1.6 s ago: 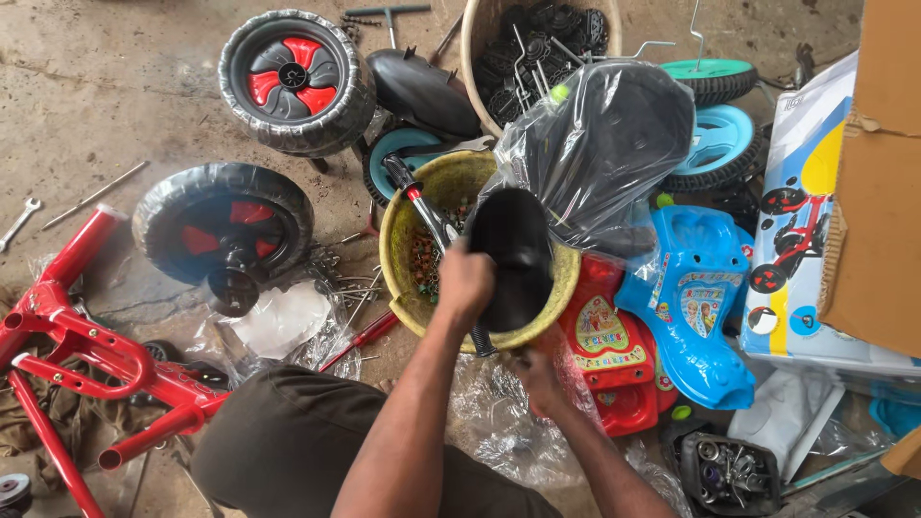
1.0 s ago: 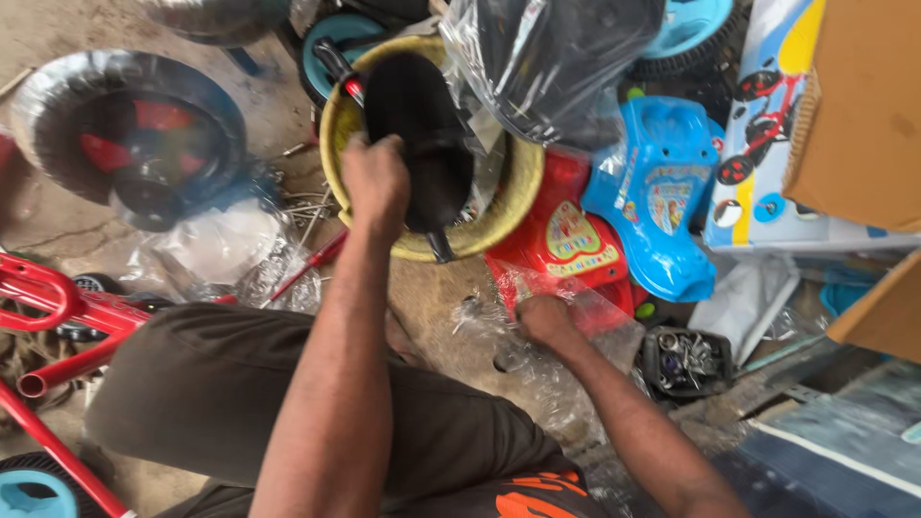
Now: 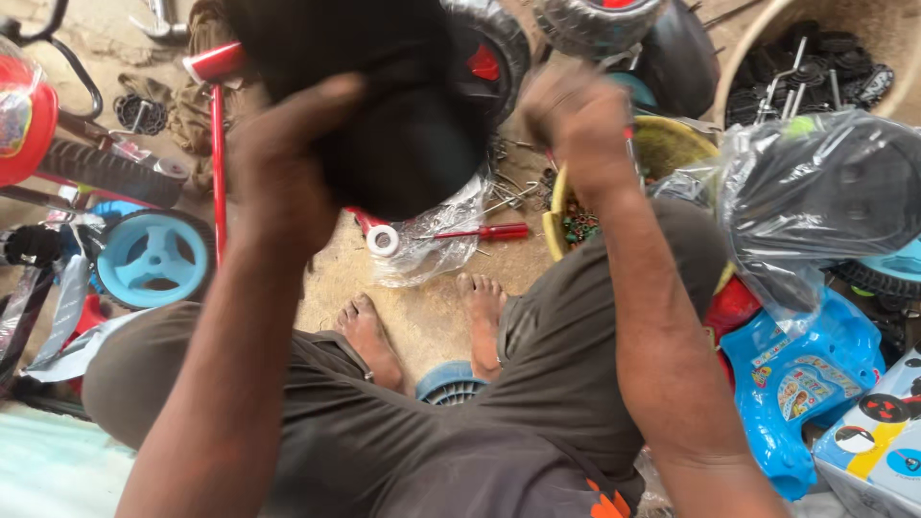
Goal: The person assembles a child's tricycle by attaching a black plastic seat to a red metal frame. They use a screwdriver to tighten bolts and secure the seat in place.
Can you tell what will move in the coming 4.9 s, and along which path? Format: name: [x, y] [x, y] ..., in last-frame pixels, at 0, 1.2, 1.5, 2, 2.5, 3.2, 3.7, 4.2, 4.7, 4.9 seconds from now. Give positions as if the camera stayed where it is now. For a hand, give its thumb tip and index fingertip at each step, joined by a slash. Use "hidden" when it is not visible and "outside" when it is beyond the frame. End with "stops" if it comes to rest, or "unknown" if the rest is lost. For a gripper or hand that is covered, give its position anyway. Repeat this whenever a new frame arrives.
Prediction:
black plastic seat-shaped shell: [367, 94] [219, 125] [153, 141] outside outside [321, 151] [327, 145] [291, 83] [296, 149] [303, 158]
left hand: [352, 88]/[356, 60] [174, 124]/[192, 102] [103, 132]/[135, 112] outside outside [282, 167]/[277, 141] [276, 151]/[281, 136] [298, 143]/[280, 87] [274, 189]/[313, 130] [285, 194]/[322, 137]
right hand: [544, 109]/[533, 116] [505, 189]/[508, 179] [493, 207]/[495, 204] [424, 310]/[434, 306] [370, 319]/[371, 314] [392, 338]/[386, 324] [367, 162]/[371, 130] [354, 162]/[339, 81] [377, 128]/[375, 60] [378, 136]/[359, 80]

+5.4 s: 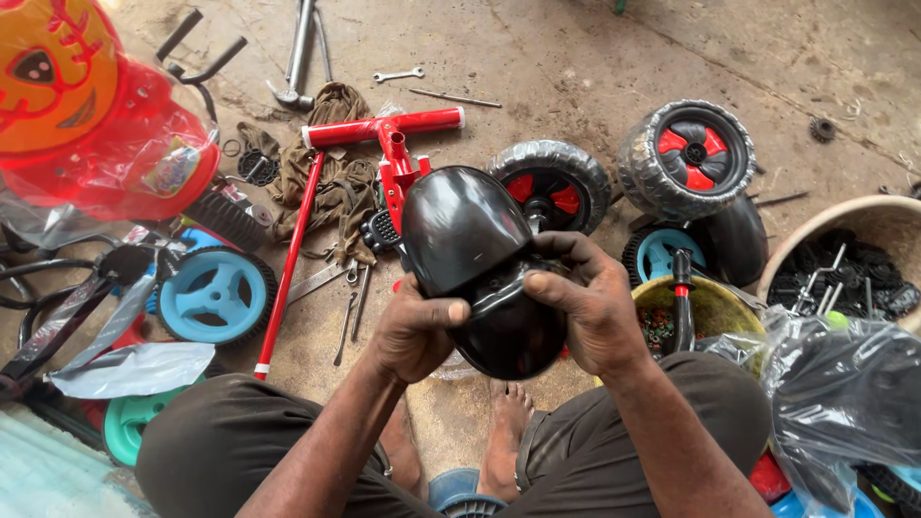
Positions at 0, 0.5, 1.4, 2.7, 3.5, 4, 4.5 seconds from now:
black plastic seat-shaped shell: [482, 270] [474, 286] [464, 272] [446, 261] [435, 238] [285, 203] [260, 223]
red metal tricycle frame: [397, 173] [397, 173] [397, 173] [397, 173] [397, 173] [397, 173] [397, 230]
left hand: [467, 311]/[487, 265] [462, 309]/[485, 269] [473, 303]/[479, 276] [491, 297]/[485, 280] [451, 306]/[450, 253] [315, 209]/[294, 187] [285, 220]/[266, 204]
right hand: [539, 278]/[537, 242] [535, 278]/[522, 257] [499, 314]/[508, 271] [497, 280]/[498, 269] [480, 290]/[490, 188] [472, 305]/[464, 271] [461, 318]/[460, 305]

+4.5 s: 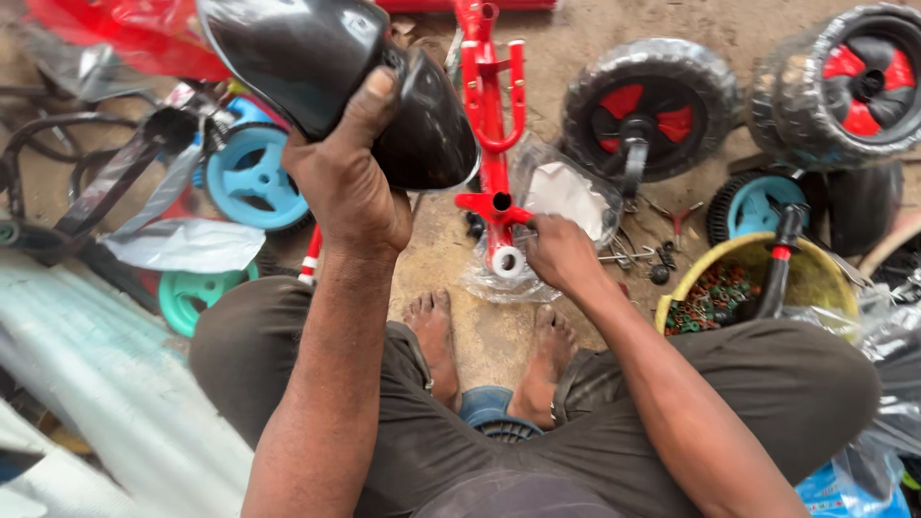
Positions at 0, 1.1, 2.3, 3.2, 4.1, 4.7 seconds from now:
black plastic seat-shaped shell: [345, 83] [384, 73] [562, 102] [585, 123] [561, 138] [572, 116]
red metal tricycle frame: [492, 122] [501, 115] [483, 93] stops
thin pointed metal tool: hidden hidden hidden [574, 301] [593, 260] [664, 211]
left hand: [379, 84]/[353, 58] [446, 90]/[422, 68] [562, 144]/[565, 92] [610, 184]/[602, 160] [581, 167]/[577, 137] [589, 200]/[589, 159]
right hand: [530, 237]/[530, 222] [439, 268]/[454, 238] [573, 286]/[575, 280] [575, 283]/[588, 279] [614, 213]/[605, 215] [667, 235]/[668, 188]

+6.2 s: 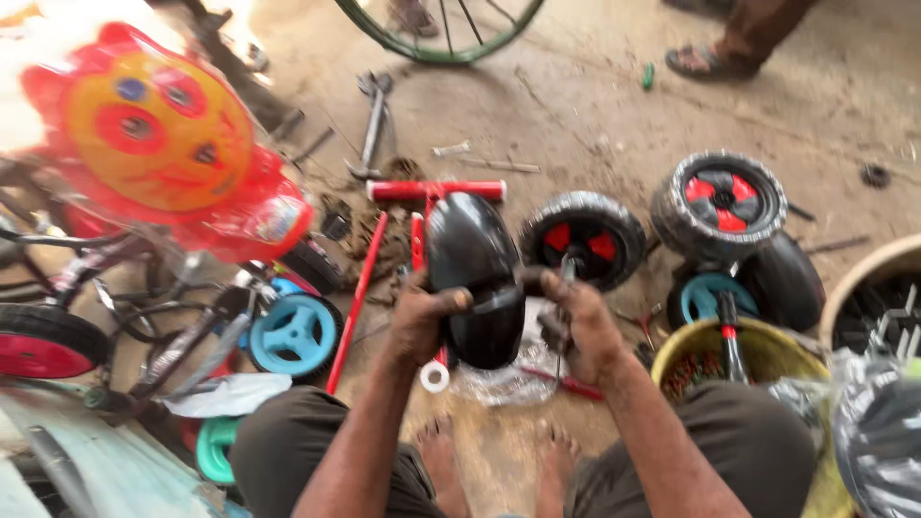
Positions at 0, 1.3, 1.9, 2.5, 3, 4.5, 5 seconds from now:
black plastic seat-shaped shell: [475, 281] [490, 390] [517, 422] [511, 421] [502, 411] [503, 374] [466, 259]
thin pointed metal tool: [560, 357] [576, 483] [544, 452] [543, 455] [536, 455] [522, 407] [474, 286]
left hand: [466, 303]/[469, 273] [454, 369]/[468, 355] [467, 387]/[507, 388] [458, 381]/[504, 383] [463, 389]/[490, 373] [499, 382]/[491, 339] [462, 287]/[460, 255]
right hand: [546, 289]/[534, 282] outside/[576, 497] [599, 510]/[575, 463] [597, 512]/[572, 465] outside/[562, 469] [556, 432]/[543, 405] [502, 314]/[491, 289]

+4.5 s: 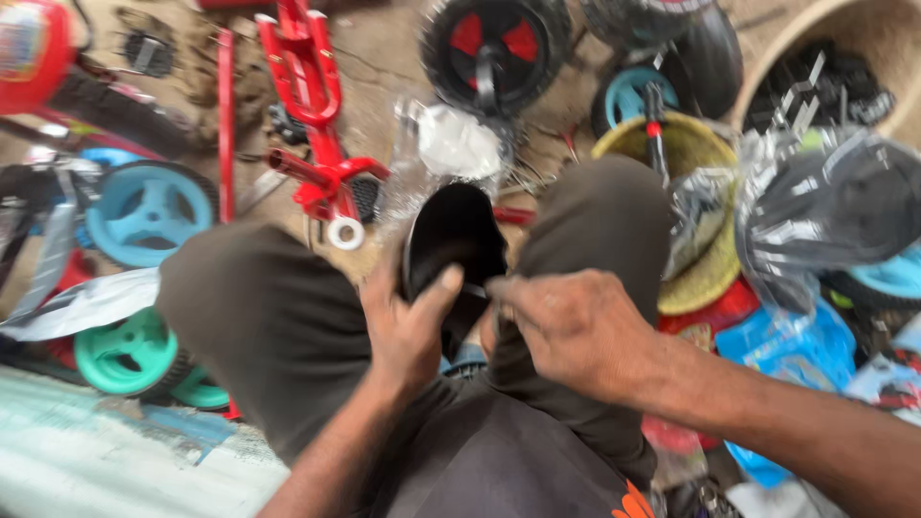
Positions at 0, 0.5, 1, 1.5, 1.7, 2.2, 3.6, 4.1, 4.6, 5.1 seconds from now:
black plastic seat-shaped shell: [453, 259] [372, 100] [405, 82] [446, 87] [448, 95] [409, 88] [406, 102] [424, 100] [409, 88] [411, 102]
thin pointed metal tool: [481, 292] [392, 142] [411, 119] [381, 73] [402, 53] [412, 131] hidden hidden hidden hidden
left hand: [450, 271]/[430, 214] [375, 146]/[361, 95] [397, 141]/[360, 76] [424, 132]/[405, 75] [414, 115]/[398, 67] [358, 95]/[356, 54] [351, 94]/[354, 53] [389, 98]/[371, 71] [374, 93]/[366, 61] [369, 85]/[352, 69]
right hand: [526, 313]/[506, 284] [438, 177]/[417, 143] [450, 149]/[424, 122] [432, 131]/[432, 111] [449, 114]/[443, 106] [427, 138]/[426, 138] [443, 159]/[426, 156] [445, 156]/[435, 141] [427, 129]/[424, 131] [411, 151]/[412, 154]

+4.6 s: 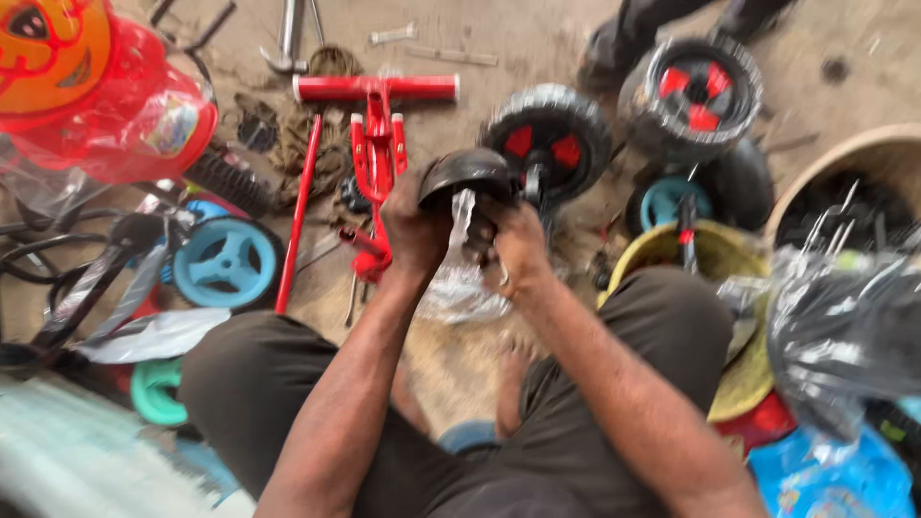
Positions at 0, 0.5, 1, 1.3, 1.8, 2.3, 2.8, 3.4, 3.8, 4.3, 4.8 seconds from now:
black plastic seat-shaped shell: [468, 180] [468, 190] [501, 196] [490, 197] [526, 177] [491, 193] [499, 220] [517, 201] [494, 235] [623, 283] [656, 292]
left hand: [441, 181]/[439, 158] [438, 175]/[428, 162] [481, 208]/[462, 190] [457, 193]/[448, 161] [467, 243]/[436, 152] [462, 206]/[456, 167] [467, 225]/[463, 187] [507, 243]/[491, 193] [469, 220]/[478, 192] [604, 316]/[619, 235] [640, 302]/[645, 244]
right hand: [478, 212]/[475, 213] [462, 228]/[463, 230] [499, 238]/[499, 211] [500, 232]/[494, 224] [541, 212]/[532, 208] [496, 223]/[488, 221] [488, 262]/[482, 260] [557, 234]/[552, 233] [547, 277]/[517, 239] [646, 327]/[643, 315] [657, 346]/[644, 327]

